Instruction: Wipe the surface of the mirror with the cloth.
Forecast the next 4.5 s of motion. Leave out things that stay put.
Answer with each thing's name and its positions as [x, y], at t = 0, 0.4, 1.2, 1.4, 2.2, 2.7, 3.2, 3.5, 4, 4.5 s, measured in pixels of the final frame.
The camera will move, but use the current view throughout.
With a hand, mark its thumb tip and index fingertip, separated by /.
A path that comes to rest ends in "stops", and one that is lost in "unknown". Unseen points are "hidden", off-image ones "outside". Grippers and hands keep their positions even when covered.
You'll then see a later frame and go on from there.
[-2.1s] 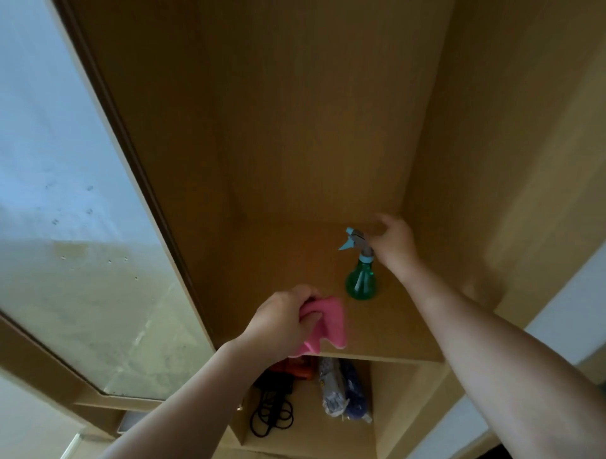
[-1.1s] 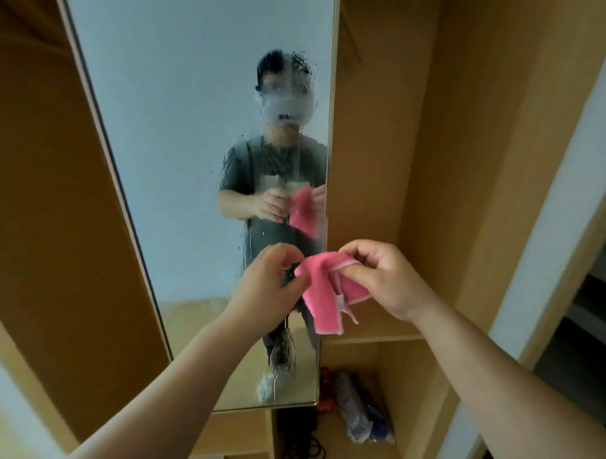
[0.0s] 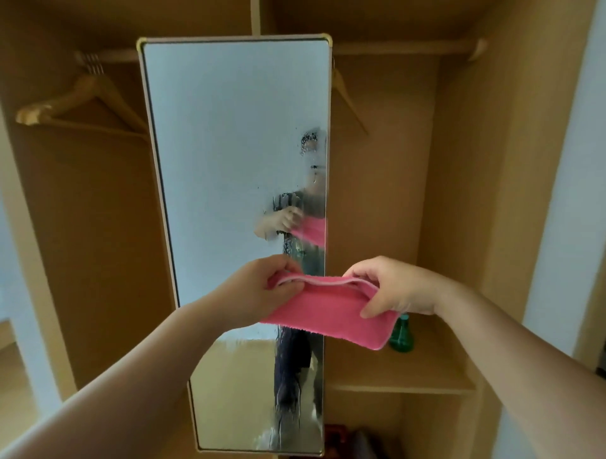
pink cleaning cloth: [330, 309] [296, 253] [274, 137] [275, 125] [295, 113] [293, 119] [293, 122] [295, 114] [295, 80] [292, 108]
left hand: [301, 279]/[304, 280] [252, 218]/[254, 228] [235, 127]/[247, 131] [245, 122]/[255, 126] [167, 126]/[172, 125] [157, 141]/[157, 137] [157, 142]/[161, 141] [156, 144]/[163, 133] [158, 146]/[158, 129] [157, 144]/[158, 125]
right hand: [356, 319]/[334, 291] [322, 234]/[318, 235] [318, 94]/[315, 108] [302, 78]/[294, 86] [269, 127]/[291, 101] [276, 122]/[292, 101] [272, 126]/[288, 98] [277, 115]/[289, 88] [277, 79]/[289, 50] [277, 111]/[286, 82]

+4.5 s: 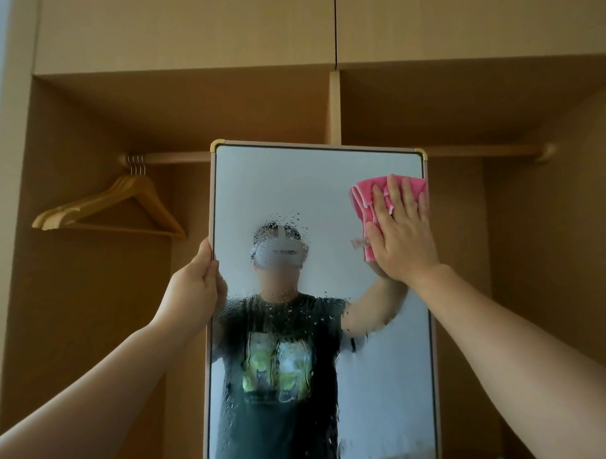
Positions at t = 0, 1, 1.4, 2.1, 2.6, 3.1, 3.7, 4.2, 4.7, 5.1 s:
pink cleaning cloth: [387, 213] [376, 226] [364, 179] [347, 235] [332, 293] [326, 280] [306, 180] [300, 203] [286, 296] [280, 300]
right hand: [369, 217]/[376, 185] [360, 234]/[360, 200] [347, 181]/[351, 152] [327, 246]/[333, 210] [313, 312]/[311, 270] [313, 296]/[307, 259] [289, 189]/[289, 154] [282, 216]/[282, 181] [268, 319]/[262, 277] [264, 322]/[253, 284]

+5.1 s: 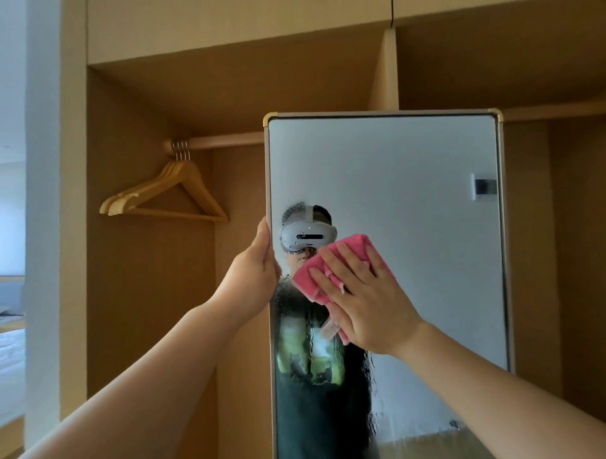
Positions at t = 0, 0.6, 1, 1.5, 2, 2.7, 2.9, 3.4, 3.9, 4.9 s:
pink cleaning cloth: [341, 279] [307, 153] [306, 151] [304, 194] [311, 249] [316, 308] [313, 307] [312, 306] [306, 291] [312, 333]
left hand: [271, 247]/[273, 209] [268, 252]/[273, 211] [266, 252]/[271, 212] [268, 257]/[276, 209] [258, 274]/[275, 223] [264, 297]/[271, 227] [261, 323]/[263, 263] [256, 372]/[270, 316] [256, 387]/[271, 323] [256, 391]/[274, 330]
right hand: [325, 301]/[313, 263] [292, 164]/[285, 130] [285, 164]/[283, 128] [283, 216]/[280, 177] [289, 270]/[284, 226] [294, 332]/[286, 288] [295, 333]/[288, 288] [294, 328]/[285, 284] [287, 312]/[281, 268] [283, 356]/[281, 302]

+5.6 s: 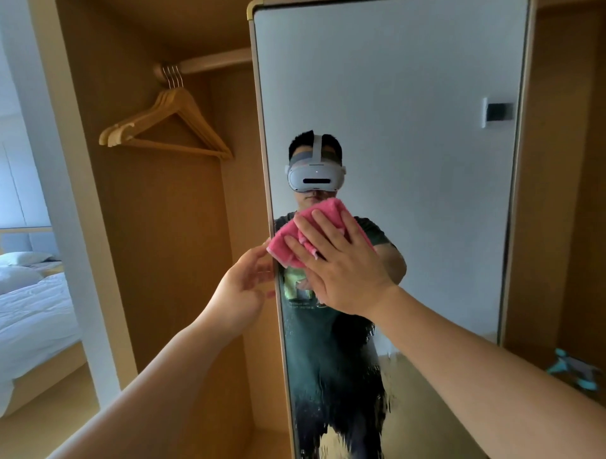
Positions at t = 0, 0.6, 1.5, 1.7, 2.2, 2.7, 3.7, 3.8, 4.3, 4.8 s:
pink cleaning cloth: [314, 242] [355, 249] [388, 259] [407, 215] [425, 220] [434, 299] [473, 202] [473, 205] [469, 269] [467, 308]
left hand: [261, 301]/[279, 249] [262, 297]/[274, 243] [266, 296]/[274, 241] [264, 295]/[273, 240] [264, 295]/[275, 240] [267, 295]/[274, 240] [265, 297]/[272, 240] [265, 297]/[273, 240] [269, 298]/[274, 238] [282, 292]/[284, 245]
right hand: [301, 267]/[290, 226] [339, 265]/[336, 227] [375, 273]/[370, 234] [392, 227]/[390, 185] [406, 229]/[411, 190] [412, 308]/[421, 270] [451, 208]/[469, 167] [452, 210]/[470, 169] [448, 273]/[464, 236] [440, 315]/[458, 276]

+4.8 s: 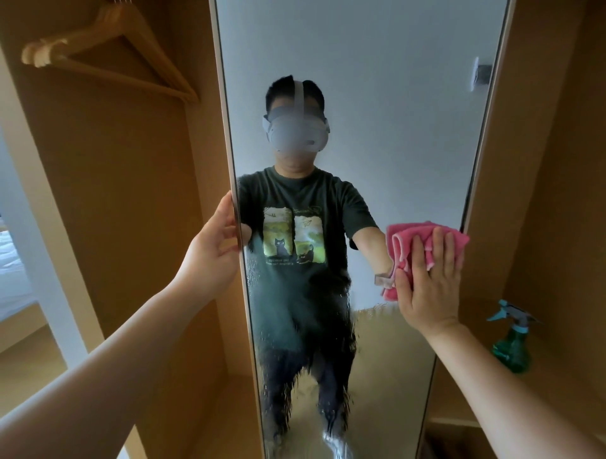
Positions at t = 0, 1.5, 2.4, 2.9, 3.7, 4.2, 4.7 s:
pink cleaning cloth: [424, 257] [421, 265] [416, 292] [404, 357] [383, 276] [360, 337] [346, 370]
left hand: [243, 239]/[244, 188] [252, 327]/[249, 292] [267, 354]/[254, 320] [268, 368]/[251, 332] [249, 361]/[253, 333] [250, 367]/[248, 335] [249, 366]/[253, 339]
right hand: [399, 264]/[419, 228] [397, 270]/[407, 238] [399, 300]/[405, 264] [387, 365]/[393, 332] [365, 283]/[371, 246] [347, 351]/[346, 316] [335, 378]/[327, 360]

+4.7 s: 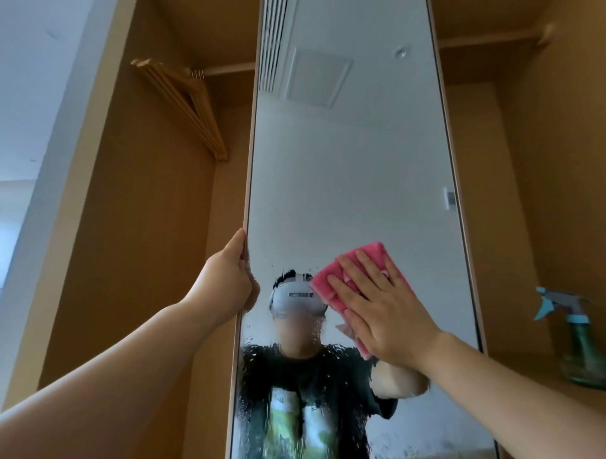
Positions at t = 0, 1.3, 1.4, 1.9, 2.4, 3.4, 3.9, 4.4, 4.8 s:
pink cleaning cloth: [357, 291] [307, 282] [307, 284] [285, 222] [286, 227] [292, 267] [283, 280] [285, 355] [285, 411]
left hand: [237, 257]/[248, 228] [239, 270]/[244, 225] [240, 269]/[243, 225] [235, 271]/[244, 227] [235, 274]/[247, 229] [230, 346]/[229, 303] [220, 385]/[235, 335] [218, 386]/[243, 339] [228, 387]/[239, 335]
right hand: [344, 313]/[332, 273] [290, 307]/[282, 266] [292, 312]/[281, 272] [273, 230]/[266, 201] [265, 236]/[262, 203] [267, 282]/[263, 244] [259, 299]/[252, 260] [256, 385]/[250, 330] [262, 452]/[244, 396]

